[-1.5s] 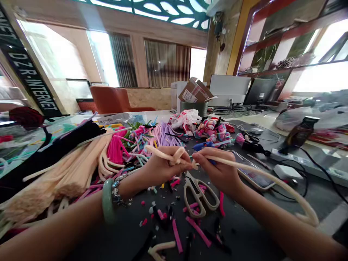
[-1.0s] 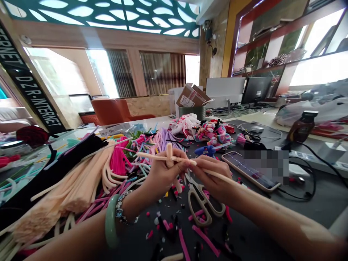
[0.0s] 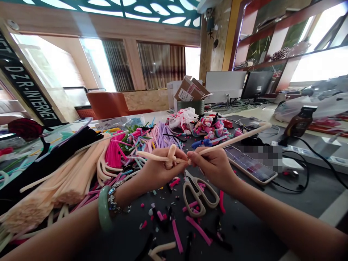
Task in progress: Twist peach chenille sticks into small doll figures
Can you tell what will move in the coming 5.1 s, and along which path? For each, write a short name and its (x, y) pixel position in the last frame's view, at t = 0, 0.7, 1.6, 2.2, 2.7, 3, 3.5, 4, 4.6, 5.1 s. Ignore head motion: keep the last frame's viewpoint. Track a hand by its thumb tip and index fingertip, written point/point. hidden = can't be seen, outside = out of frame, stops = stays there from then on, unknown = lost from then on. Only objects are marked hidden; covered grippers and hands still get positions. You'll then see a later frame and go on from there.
peach chenille doll figure: (171, 158) (165, 152) (163, 153) (168, 158) (168, 159) (169, 160) (170, 161) (169, 168) (169, 173) (165, 166)
long peach chenille stick: (234, 140) (210, 154) (236, 186) (231, 175) (220, 136) (219, 135) (204, 131) (198, 130) (186, 134) (197, 127)
left hand: (189, 165)/(188, 163) (185, 156)/(182, 157) (185, 155)/(179, 156) (187, 161)/(183, 161) (189, 164)/(184, 163) (190, 164)/(185, 162) (190, 165)/(185, 163) (188, 165)/(186, 167) (187, 169)/(188, 171) (187, 163)/(184, 165)
right hand: (188, 153)/(192, 167) (186, 154)/(186, 164) (181, 164)/(185, 179) (187, 159)/(189, 166) (186, 157)/(187, 166) (186, 156)/(187, 165) (185, 154)/(188, 167) (186, 155)/(191, 168) (186, 155)/(191, 169) (189, 151)/(192, 168)

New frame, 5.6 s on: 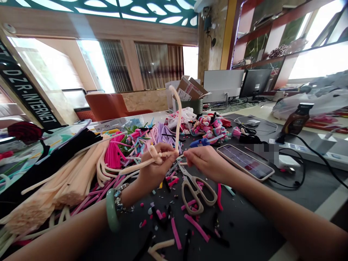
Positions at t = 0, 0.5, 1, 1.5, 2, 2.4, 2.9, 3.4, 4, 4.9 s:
peach chenille doll figure: (156, 157) (155, 154) (155, 155) (149, 153) (149, 152) (150, 154) (150, 155) (145, 155) (142, 153) (148, 152)
long peach chenille stick: (179, 120) (172, 120) (174, 127) (164, 125) (166, 125) (168, 125) (170, 126) (156, 124) (160, 127) (173, 129)
beige-handled scissors: (193, 186) (189, 184) (193, 181) (191, 163) (179, 169) (184, 153) (186, 154) (182, 158) (183, 164) (183, 166)
left hand: (177, 153)/(173, 153) (172, 150)/(169, 149) (170, 150)/(170, 153) (165, 149)/(165, 152) (167, 151)/(165, 153) (167, 151)/(165, 155) (167, 152)/(165, 154) (162, 147)/(162, 153) (158, 150)/(159, 150) (163, 153)/(163, 157)
right hand: (183, 153)/(192, 169) (181, 200)/(199, 186) (197, 182)/(205, 184) (188, 179)/(194, 171) (178, 177)/(190, 177) (180, 163)/(184, 171) (181, 163)/(186, 166) (179, 172)/(186, 165) (179, 176)/(190, 169) (181, 169)/(193, 174)

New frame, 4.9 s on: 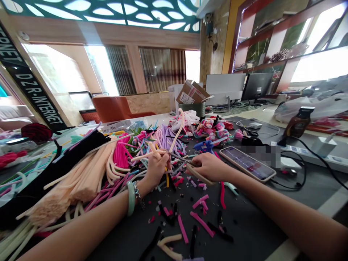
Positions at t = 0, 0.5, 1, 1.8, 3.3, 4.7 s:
peach chenille doll figure: (155, 152) (155, 152) (153, 151) (167, 172) (172, 173) (175, 154)
beige-handled scissors: (189, 166) (191, 156) (190, 169) (196, 181) stops
left hand: (169, 154)/(169, 158) (170, 152)/(169, 154) (167, 149)/(166, 151) (181, 164)/(183, 163) (182, 167)/(187, 166) (176, 158)/(180, 163)
right hand: (187, 169)/(198, 174) (187, 160)/(199, 164) (190, 173)/(201, 175) (185, 166)/(181, 165) (188, 165)/(187, 166) (195, 153)/(194, 157)

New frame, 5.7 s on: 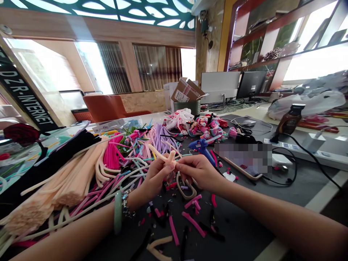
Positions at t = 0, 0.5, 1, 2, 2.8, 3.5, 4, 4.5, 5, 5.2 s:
peach chenille doll figure: (170, 160) (172, 160) (174, 164) (179, 176) (177, 169) (173, 166) (173, 166) (174, 170) stops
left hand: (173, 164)/(172, 170) (178, 164)/(175, 170) (175, 167)/(179, 162) (178, 175)/(182, 176) (178, 175)/(179, 171) (172, 171)/(172, 171) (173, 170)/(171, 168) (175, 174)/(178, 171) stops
right hand: (176, 166)/(176, 175) (178, 161)/(184, 173) (180, 162)/(185, 173) (182, 168)/(189, 178) (183, 165)/(182, 173) (178, 167)/(180, 166) (180, 167)/(181, 168) (182, 160)/(183, 166) (179, 169)/(178, 169) (178, 171)/(175, 168)

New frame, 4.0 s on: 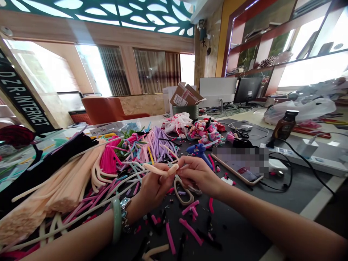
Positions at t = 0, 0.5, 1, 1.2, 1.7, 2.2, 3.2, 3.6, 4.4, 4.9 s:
left hand: (170, 175)/(169, 173) (172, 179)/(175, 177) (171, 181)/(175, 179) (171, 179)/(173, 178) (170, 179)/(171, 176) (171, 180)/(172, 178) (171, 179)/(173, 178) (169, 174)/(170, 175) (171, 174)/(171, 177) (172, 175)/(172, 176)
right hand: (178, 172)/(179, 173) (180, 166)/(180, 171) (176, 175)/(176, 175) (175, 177)/(173, 173) (174, 177)/(173, 176) (175, 179)/(173, 183) (175, 179)/(180, 184) (174, 176)/(173, 180) (175, 177)/(178, 181) (175, 178)/(175, 180)

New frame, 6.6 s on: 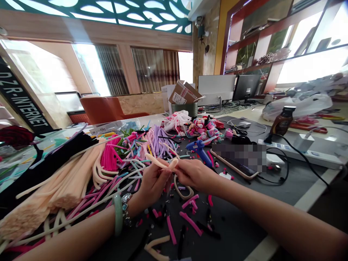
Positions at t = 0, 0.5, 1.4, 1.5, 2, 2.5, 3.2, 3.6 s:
peach chenille doll figure: (171, 166) (173, 168) (153, 149) (152, 148) (150, 147) (150, 148) (160, 155) (163, 158)
long peach chenille stick: hidden hidden hidden hidden (172, 151) (176, 136) (171, 153) (168, 158)
left hand: (169, 169)/(170, 171) (172, 170)/(172, 173) (156, 153)/(158, 156) (155, 152)/(157, 156) (154, 152)/(156, 155) (154, 152)/(157, 157) (163, 162)/(162, 162) (165, 164)/(165, 157)
right hand: (176, 171)/(178, 177) (177, 173)/(177, 178) (181, 156)/(180, 159) (181, 159)/(179, 161) (179, 161)/(178, 165) (177, 148)/(179, 150) (170, 160)/(172, 164) (169, 161)/(167, 160)

